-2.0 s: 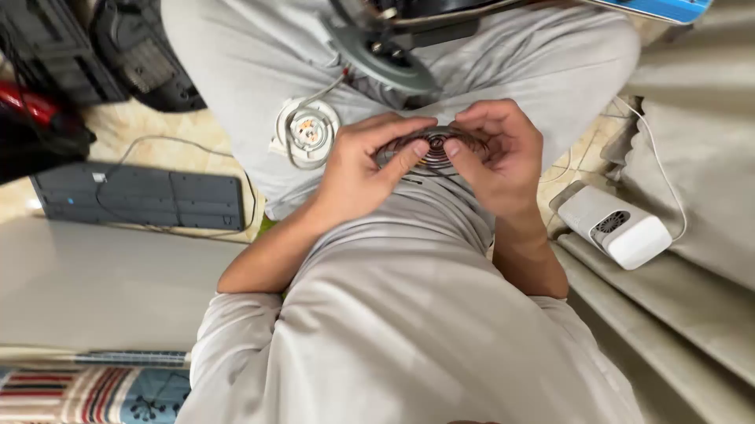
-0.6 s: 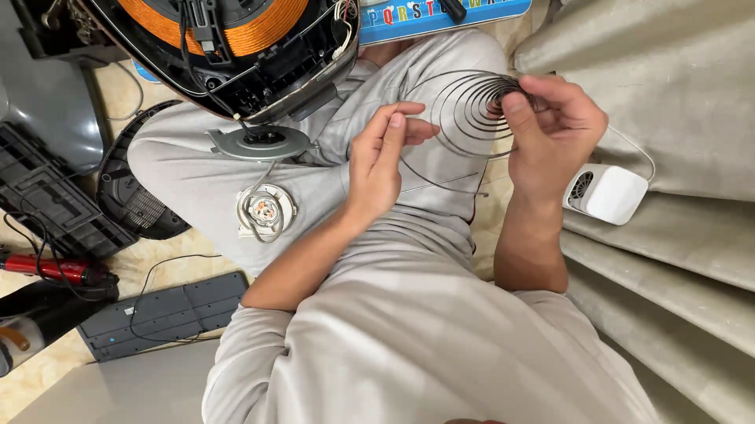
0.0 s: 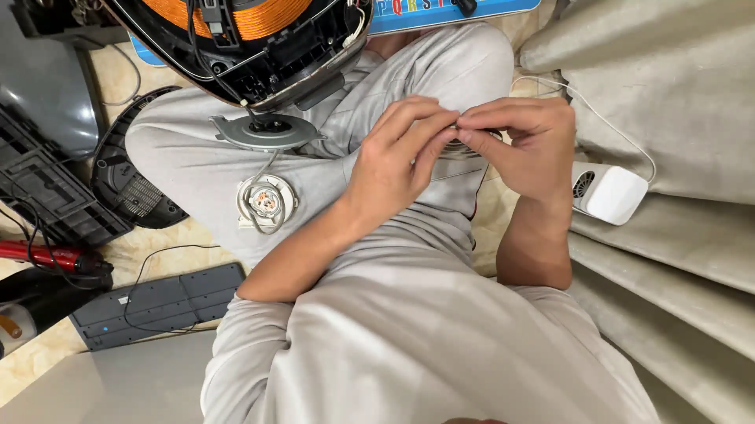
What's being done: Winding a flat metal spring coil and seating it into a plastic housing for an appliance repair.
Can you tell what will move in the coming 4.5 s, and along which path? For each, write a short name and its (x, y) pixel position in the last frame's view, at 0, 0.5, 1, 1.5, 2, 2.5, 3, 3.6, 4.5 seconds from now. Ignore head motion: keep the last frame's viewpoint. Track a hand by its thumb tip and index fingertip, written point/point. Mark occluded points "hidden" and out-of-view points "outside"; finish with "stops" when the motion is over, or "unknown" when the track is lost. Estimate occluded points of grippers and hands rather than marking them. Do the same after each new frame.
flat metal spiral spring: (457, 133) (449, 138) (449, 133) (449, 129) (439, 138) (439, 135) (441, 125) (447, 120) (449, 100)
left hand: (451, 133)/(460, 111) (422, 115)/(432, 113) (431, 118)/(444, 98) (422, 111)/(432, 95) (422, 113)/(428, 105) (423, 109)/(422, 121) (411, 103)/(414, 95) (420, 103)/(428, 89) (406, 98)/(411, 75)
right hand: (457, 131)/(462, 123) (470, 127)/(479, 111) (447, 129)/(463, 97) (483, 117)/(490, 108) (474, 105)/(480, 102) (460, 102)/(460, 95) (457, 114)/(471, 81) (467, 111)/(464, 92) (500, 107)/(513, 91)

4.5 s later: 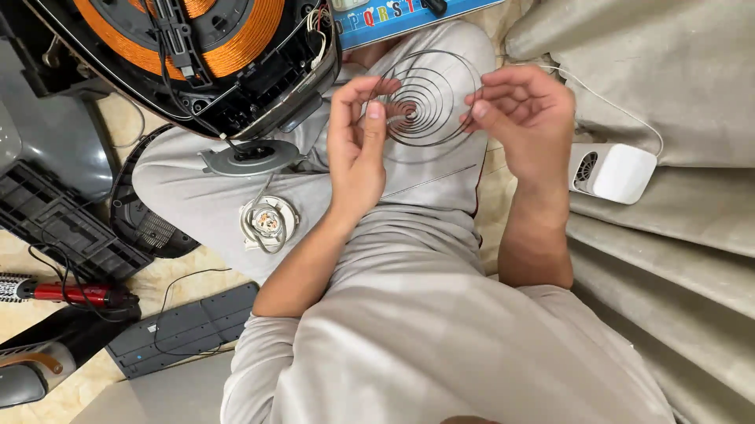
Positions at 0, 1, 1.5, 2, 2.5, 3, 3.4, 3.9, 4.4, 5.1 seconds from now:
flat metal spiral spring: (420, 104) (436, 131) (407, 102) (411, 112) (412, 119) (436, 135) (440, 131) (440, 121) (430, 121) (414, 126)
left hand: (375, 108)/(377, 84) (410, 128)/(406, 99) (361, 102)/(372, 97) (345, 97)/(368, 113) (363, 114)/(380, 124) (416, 152)/(413, 165) (426, 158)/(422, 160) (432, 150)/(420, 157) (423, 145)/(415, 150) (408, 153)/(404, 147)
right hand: (474, 103)/(485, 85) (491, 90)/(497, 84) (437, 175)/(434, 139) (459, 184)/(454, 188) (476, 145)/(473, 147) (454, 127)/(473, 102) (445, 127)/(476, 100) (440, 123)/(462, 78) (425, 130)/(423, 119) (551, 100)/(537, 107)

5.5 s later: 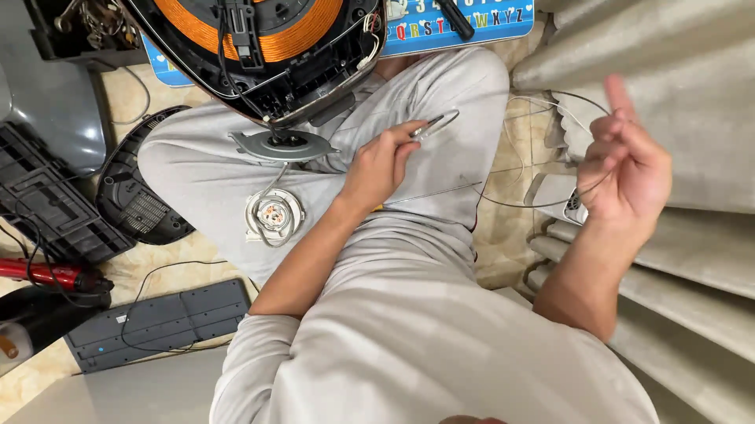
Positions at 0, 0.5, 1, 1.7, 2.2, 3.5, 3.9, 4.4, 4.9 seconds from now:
flat metal spiral spring: (434, 125) (445, 133) (474, 127) (463, 130) (445, 116) (430, 140) (435, 146) (430, 148) (425, 151)
left hand: (413, 145)/(405, 143) (427, 161)/(424, 164) (433, 123)/(448, 105) (446, 141)/(435, 87) (416, 120)/(390, 69) (396, 139)/(396, 111) (406, 148)/(409, 121) (408, 143)/(405, 117) (384, 140)/(382, 118)
right hand: (621, 125)/(614, 80) (414, 173)/(397, 93) (592, 144)/(635, 103) (484, 131)/(493, 93) (517, 114)/(512, 93) (473, 114)/(485, 93) (442, 142)/(456, 104) (433, 151)/(438, 115) (465, 145)/(471, 118)

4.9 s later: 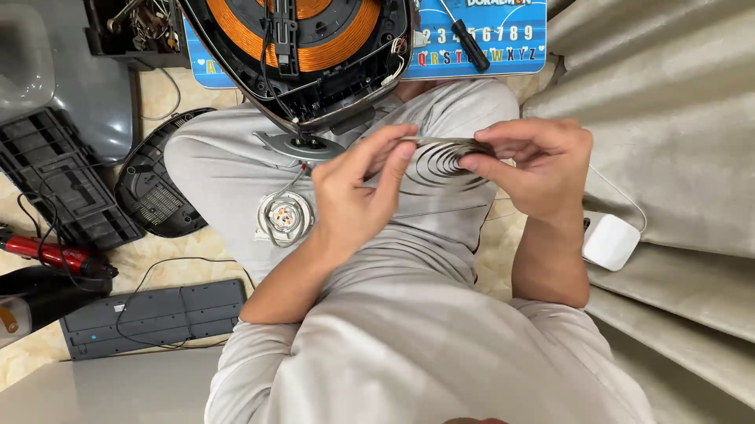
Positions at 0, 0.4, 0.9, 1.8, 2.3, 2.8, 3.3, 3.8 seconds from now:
flat metal spiral spring: (444, 160) (441, 164) (449, 182) (414, 193) (404, 191) (411, 185) (410, 179) (415, 178)
left hand: (408, 145)/(408, 124) (337, 141)/(335, 131) (152, 189)/(158, 181) (408, 197)/(413, 182) (394, 172)/(400, 175) (405, 177)/(411, 167) (390, 164)/(396, 160) (388, 162)/(402, 164)
right hand: (480, 160)/(488, 135) (476, 165)/(490, 140) (469, 183)/(485, 165) (422, 195)/(417, 186) (429, 188)/(438, 185) (430, 179)/(431, 171) (426, 183)/(427, 175) (423, 184)/(429, 174)

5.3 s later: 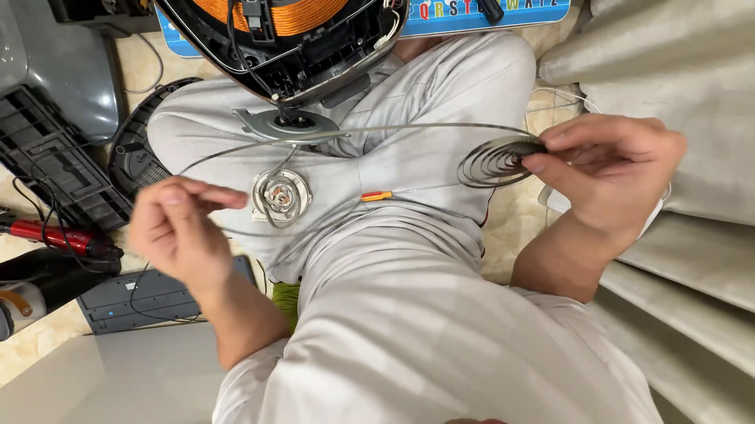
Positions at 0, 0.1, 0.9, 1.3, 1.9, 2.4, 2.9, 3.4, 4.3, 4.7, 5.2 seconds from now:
flat metal spiral spring: (498, 161) (502, 162) (486, 148) (425, 158) (425, 167) (422, 167) (420, 158) (422, 158) (436, 163) (437, 168) (453, 175)
left hand: (170, 193)/(201, 193) (147, 193)/(178, 193) (388, 212)/(404, 200) (398, 191)/(374, 132) (422, 169)/(431, 142) (419, 155)/(430, 143) (404, 142)/(414, 136) (421, 146)/(424, 123) (430, 152)/(437, 130) (433, 169)/(427, 144) (450, 182)/(457, 184)
right hand: (523, 155)/(558, 141) (525, 154)/(557, 140) (506, 137)/(536, 136) (452, 154)/(468, 151) (439, 162)/(454, 160) (445, 160)/(456, 148) (448, 152)/(456, 138) (438, 145)/(444, 131) (450, 137)/(457, 138) (423, 167)/(434, 154) (436, 168)/(432, 156)

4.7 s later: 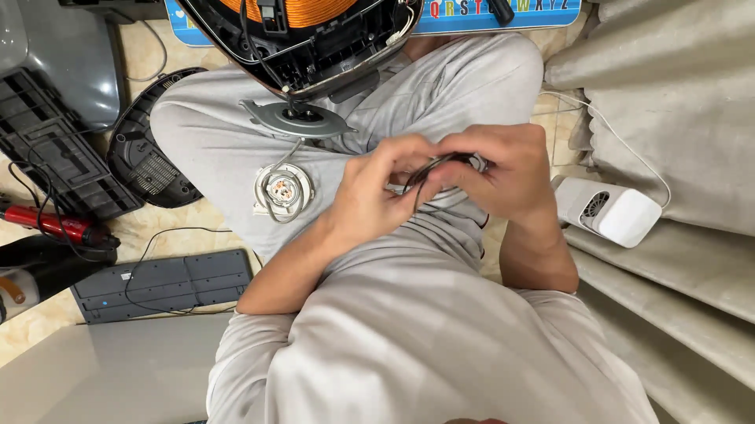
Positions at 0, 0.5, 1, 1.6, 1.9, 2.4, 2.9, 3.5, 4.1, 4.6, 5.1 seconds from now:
flat metal spiral spring: (441, 171) (457, 178) (448, 179) (449, 166) (448, 166) (447, 165) (471, 170) (487, 179) (501, 177) (555, 167) (621, 114)
left hand: (437, 171)/(432, 146) (454, 185)/(461, 187) (449, 184)/(420, 189) (441, 171)/(421, 184) (428, 172)/(412, 178) (424, 169)/(409, 175) (308, 192)/(330, 177) (72, 244)/(109, 214) outside (11, 237)/(35, 218) (319, 215)/(350, 194)
right hand: (428, 169)/(438, 157) (440, 170)/(437, 159) (441, 175)/(462, 162) (447, 155)/(452, 156) (446, 163)/(446, 126) (448, 153)/(448, 142) (497, 170)/(520, 129) (506, 178)/(541, 172) (519, 175)/(540, 173) (568, 160)/(591, 146) (647, 115)/(699, 89)

